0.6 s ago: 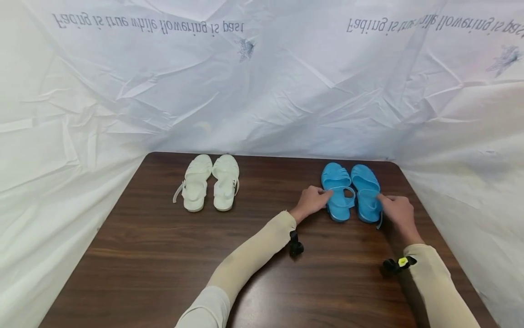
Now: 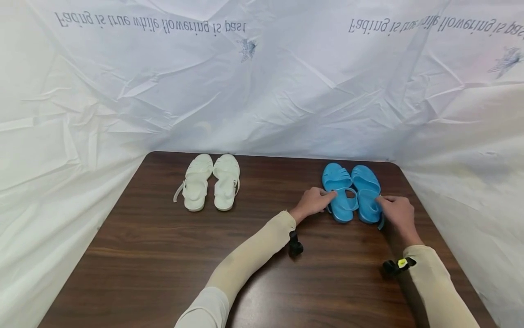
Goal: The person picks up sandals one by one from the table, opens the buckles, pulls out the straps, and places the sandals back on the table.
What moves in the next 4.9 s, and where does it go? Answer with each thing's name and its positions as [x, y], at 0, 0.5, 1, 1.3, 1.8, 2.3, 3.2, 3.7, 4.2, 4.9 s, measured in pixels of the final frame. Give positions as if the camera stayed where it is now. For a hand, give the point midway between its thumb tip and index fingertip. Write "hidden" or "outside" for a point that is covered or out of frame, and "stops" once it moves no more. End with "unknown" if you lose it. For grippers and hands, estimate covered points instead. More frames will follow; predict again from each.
blue sandal: [368, 194] [369, 194] [374, 193] [377, 187] [364, 176] [340, 180] [299, 193] [283, 209] [274, 223] [271, 227]
left hand: [334, 201] [333, 196] [331, 189] [331, 183] [345, 170] [347, 175] [301, 196] [282, 211] [273, 224] [269, 230]
right hand: [387, 199] [390, 198] [397, 195] [402, 187] [391, 176] [364, 178] [317, 199] [298, 215] [289, 228] [284, 235]

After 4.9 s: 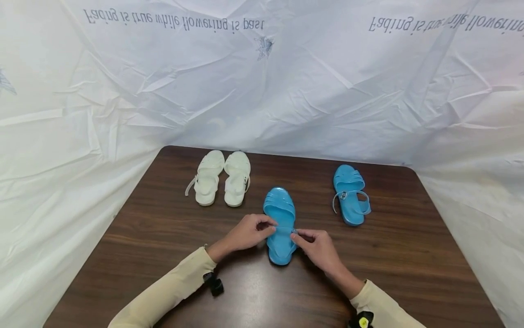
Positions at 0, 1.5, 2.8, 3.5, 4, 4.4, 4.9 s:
left hand: [278, 229] [292, 240] stops

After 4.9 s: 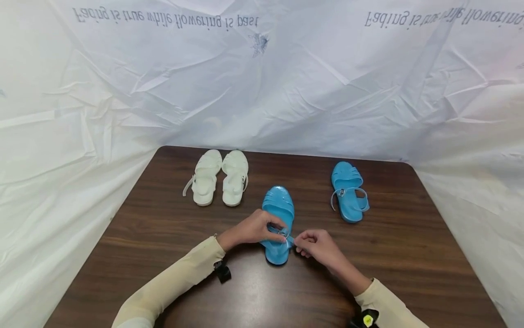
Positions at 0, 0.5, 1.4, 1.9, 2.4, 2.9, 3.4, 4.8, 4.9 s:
right hand: [296, 242] [293, 241] [292, 242] [292, 240] [293, 241] [293, 241] [292, 242] [286, 240] [285, 241]

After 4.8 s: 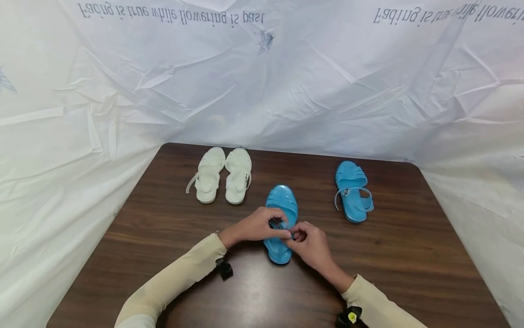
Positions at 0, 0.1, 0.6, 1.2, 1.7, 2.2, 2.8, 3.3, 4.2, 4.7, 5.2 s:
right hand: [289, 240] [288, 240] [288, 240] [289, 237] [295, 234] [314, 250] [307, 239] [288, 233] stops

